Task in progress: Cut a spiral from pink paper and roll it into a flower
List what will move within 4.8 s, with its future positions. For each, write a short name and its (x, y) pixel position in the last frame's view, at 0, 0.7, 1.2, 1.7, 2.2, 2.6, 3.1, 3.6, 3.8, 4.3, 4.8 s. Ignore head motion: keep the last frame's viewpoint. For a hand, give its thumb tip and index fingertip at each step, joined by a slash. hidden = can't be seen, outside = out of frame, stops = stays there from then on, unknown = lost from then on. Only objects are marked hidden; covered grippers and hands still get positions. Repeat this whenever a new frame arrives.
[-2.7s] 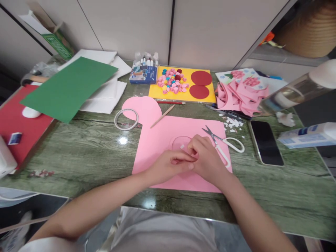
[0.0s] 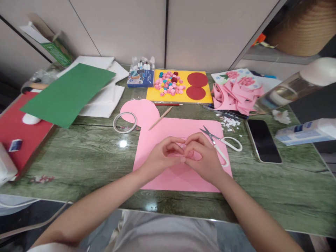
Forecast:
left hand: (187, 160)/(185, 143) (184, 153)/(181, 139) (187, 159)/(184, 143) (182, 152)/(179, 139) (185, 154)/(181, 140) (188, 159)/(185, 144) (182, 153)/(181, 139) (183, 153)/(181, 141) (184, 154)/(184, 144) (185, 157)/(184, 144) (180, 152)/(181, 139)
right hand: (181, 155)/(186, 158) (184, 150)/(177, 148) (181, 155)/(186, 156) (184, 151)/(177, 148) (183, 149)/(183, 151) (181, 155)/(186, 157) (182, 153)/(180, 152) (182, 151)/(181, 151) (183, 152)/(186, 155) (182, 154)/(185, 157) (182, 152)/(174, 148)

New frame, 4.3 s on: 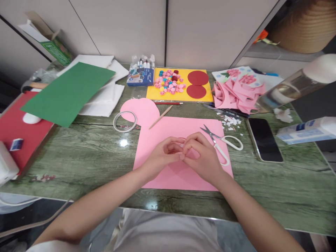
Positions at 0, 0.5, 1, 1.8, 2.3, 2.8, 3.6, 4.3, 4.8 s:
left hand: (186, 156)/(185, 143) (180, 151)/(181, 137) (183, 151)/(182, 139) (179, 152)/(180, 139) (184, 154)/(184, 141) stops
right hand: (182, 153)/(185, 156) (182, 151)/(175, 147) (184, 150)/(185, 151) (181, 151)/(174, 148) (183, 151)/(184, 155) (181, 153)/(183, 155) (182, 152)/(184, 154) (182, 154)/(179, 154) (181, 152)/(180, 153)

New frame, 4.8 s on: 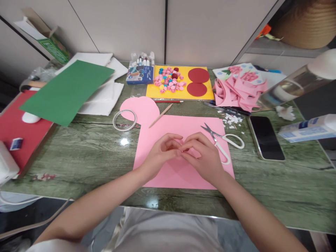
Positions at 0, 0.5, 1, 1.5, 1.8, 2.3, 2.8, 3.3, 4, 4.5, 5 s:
right hand: (181, 150)/(181, 152) (182, 152)/(183, 153) (182, 150)/(174, 147) (183, 150)/(183, 153) (182, 152)/(183, 154) (183, 150)/(175, 146) (182, 151)/(184, 153) (182, 151)/(179, 150) (182, 151)/(183, 152) (181, 152)/(182, 153) (182, 150)/(174, 147)

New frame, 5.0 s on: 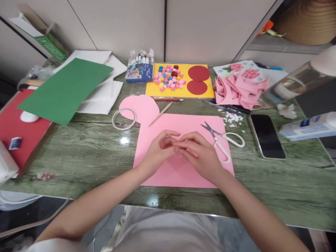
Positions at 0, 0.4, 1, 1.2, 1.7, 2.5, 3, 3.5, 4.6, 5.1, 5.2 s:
right hand: (182, 149)/(174, 145) (182, 149)/(182, 151) (182, 149)/(177, 146) (182, 148)/(172, 145) (182, 148)/(181, 150) (183, 148)/(174, 145) (183, 150)/(183, 152) (183, 149)/(177, 148) (183, 148)/(182, 150) (182, 146)/(176, 143) (183, 147)/(179, 146)

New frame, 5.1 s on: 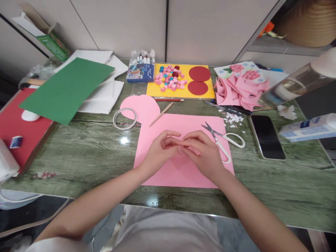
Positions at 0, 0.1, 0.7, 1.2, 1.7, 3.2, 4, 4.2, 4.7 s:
right hand: (183, 146)/(177, 143) (183, 147)/(180, 146) (182, 149)/(185, 151) (183, 147)/(175, 143) (183, 148)/(185, 151) (183, 148)/(184, 151) (183, 149)/(176, 145) (183, 149)/(179, 147) (182, 149)/(180, 151)

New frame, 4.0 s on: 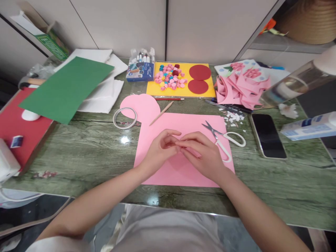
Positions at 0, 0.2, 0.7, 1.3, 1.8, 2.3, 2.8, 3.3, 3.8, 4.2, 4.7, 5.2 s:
right hand: (183, 148)/(176, 144) (183, 148)/(179, 146) (183, 148)/(180, 150) (185, 148)/(180, 147) (184, 147)/(180, 145) (183, 149)/(181, 147) (184, 148)/(176, 144) (183, 148)/(182, 149) (184, 151)/(177, 149) (183, 149)/(181, 150) stops

